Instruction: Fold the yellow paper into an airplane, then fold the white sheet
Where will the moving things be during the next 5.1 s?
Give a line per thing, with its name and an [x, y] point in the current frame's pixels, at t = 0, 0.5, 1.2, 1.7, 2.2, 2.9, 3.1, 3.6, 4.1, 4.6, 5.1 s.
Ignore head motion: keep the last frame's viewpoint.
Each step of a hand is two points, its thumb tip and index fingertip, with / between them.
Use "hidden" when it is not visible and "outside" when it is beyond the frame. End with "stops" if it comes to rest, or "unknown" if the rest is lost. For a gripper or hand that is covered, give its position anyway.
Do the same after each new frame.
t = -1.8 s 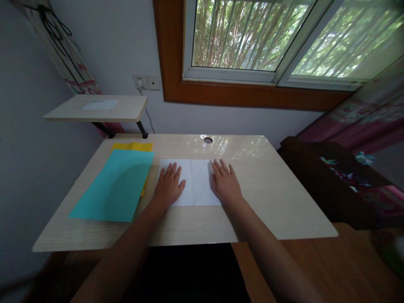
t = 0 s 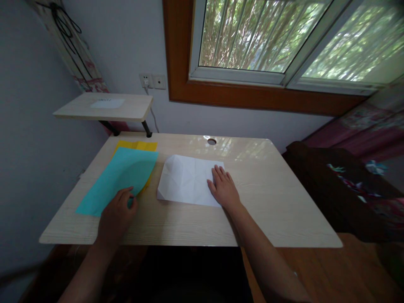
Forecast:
turquoise paper sheet: [121, 179] [161, 164] [199, 171] [213, 173] [209, 177] [203, 174] stops
creased white paper sheet: [191, 181] [191, 181] [191, 181] [179, 168] [178, 167] [174, 167] [172, 165] stops
left hand: [134, 198]/[134, 196] [159, 186]/[163, 182] [213, 201]/[217, 196] [190, 203]/[194, 187] [186, 205]/[189, 185] [183, 203]/[185, 186] [183, 200]/[183, 185] [178, 190]/[180, 180] [177, 190]/[179, 182] [177, 190]/[179, 183] [175, 187]/[176, 182]

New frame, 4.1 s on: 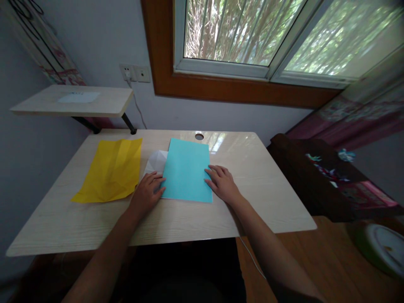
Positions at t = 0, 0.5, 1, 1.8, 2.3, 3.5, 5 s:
left hand: [164, 187]/[166, 180] [163, 187]/[165, 180] [162, 185]/[163, 179] [161, 184]/[163, 179] [162, 184]/[164, 181] [161, 184]/[164, 180] [153, 166]/[145, 156]
right hand: [207, 181]/[205, 171] [206, 183]/[203, 172] [206, 182]/[203, 171] [204, 204]/[199, 186] [207, 203]/[203, 188] [208, 202]/[203, 190] [213, 189]/[207, 184]

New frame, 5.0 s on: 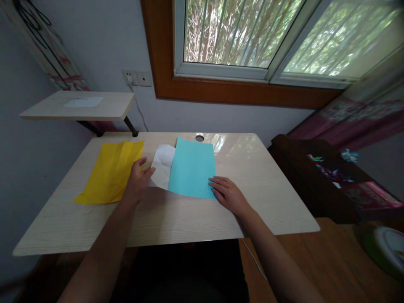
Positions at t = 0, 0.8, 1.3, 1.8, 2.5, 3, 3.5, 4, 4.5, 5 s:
turquoise paper sheet: [193, 168] [193, 168] [193, 166] [186, 162] [166, 169] [168, 177] [166, 165] [156, 158] [161, 149] [177, 141]
creased white paper sheet: [163, 167] [161, 167] [161, 165] [156, 166] [202, 163] [201, 171] [202, 163] [193, 164] [193, 170] [199, 164]
left hand: [154, 168]/[147, 158] [176, 185]/[175, 194] [175, 184]/[172, 192] [174, 179]/[175, 183] [158, 174]/[150, 165] [159, 188]/[156, 173] [156, 180]/[149, 175] [173, 177]/[167, 170] [169, 175]/[164, 168] [181, 180]/[175, 167]
right hand: [214, 191]/[207, 185] [214, 190]/[208, 185] [212, 191]/[206, 184] [201, 184]/[193, 169] [215, 176]/[210, 179] [214, 180]/[210, 181] [214, 178]/[211, 175] [200, 183]/[199, 177] [214, 172]/[215, 166] [216, 173]/[220, 169]

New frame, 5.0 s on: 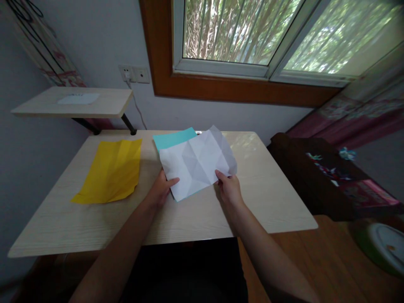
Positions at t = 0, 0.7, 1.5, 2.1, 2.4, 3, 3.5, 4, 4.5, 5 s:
turquoise paper sheet: [175, 139] [185, 150] stops
creased white paper sheet: [198, 162] [193, 179] stops
right hand: [216, 171]/[219, 168] [186, 183]/[181, 169] [184, 190]/[178, 178] [200, 200]/[193, 185] [200, 200]/[193, 185] [208, 169]/[208, 160] [209, 165]/[210, 157] [210, 164]/[211, 158] [198, 180]/[192, 175] [194, 202]/[185, 189]

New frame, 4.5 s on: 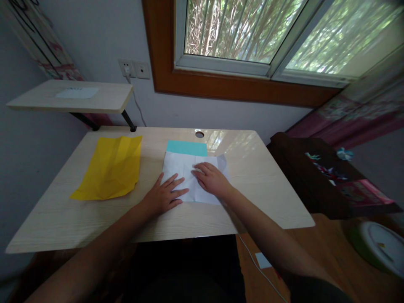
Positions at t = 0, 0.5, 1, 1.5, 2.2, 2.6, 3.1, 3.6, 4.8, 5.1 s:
left hand: [181, 201]/[189, 191] [173, 199]/[181, 188] [157, 200]/[165, 191] [158, 199]/[164, 189] [185, 174]/[183, 160] [174, 170]/[174, 159] [166, 194]/[172, 181] [161, 201]/[168, 190] [174, 199]/[181, 193] [173, 199]/[180, 193]
right hand: [199, 178]/[193, 172] [195, 200]/[186, 187] [194, 201]/[186, 190] [194, 202]/[185, 194] [195, 201]/[185, 193] [195, 201]/[186, 192] [194, 202]/[185, 192] [195, 202]/[186, 192] [194, 204]/[187, 189] [194, 204]/[187, 188]

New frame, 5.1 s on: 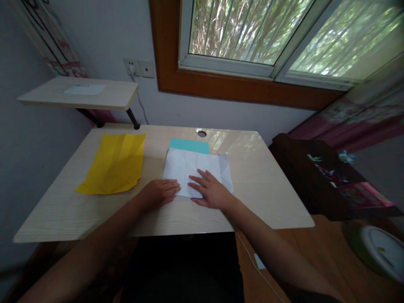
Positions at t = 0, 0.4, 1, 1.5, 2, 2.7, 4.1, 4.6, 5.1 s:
turquoise paper sheet: [189, 146] [189, 146] [189, 146] [192, 163] [181, 177] [181, 187] [187, 186] stops
creased white paper sheet: [198, 173] [197, 172] [197, 169] [217, 147] [205, 211] [207, 215] [212, 215] stops
left hand: [175, 195]/[181, 190] [175, 197]/[181, 189] [173, 185]/[177, 183] [163, 167]/[149, 145] [162, 156]/[162, 146] [176, 165]/[176, 156] [175, 167]/[178, 158] stops
right hand: [195, 202]/[189, 186] [194, 198]/[190, 186] [191, 189]/[190, 187] [210, 172]/[209, 177] [212, 165]/[207, 165] [210, 169]/[209, 172] [207, 153]/[210, 152] [208, 151]/[212, 153] [207, 152]/[209, 147]

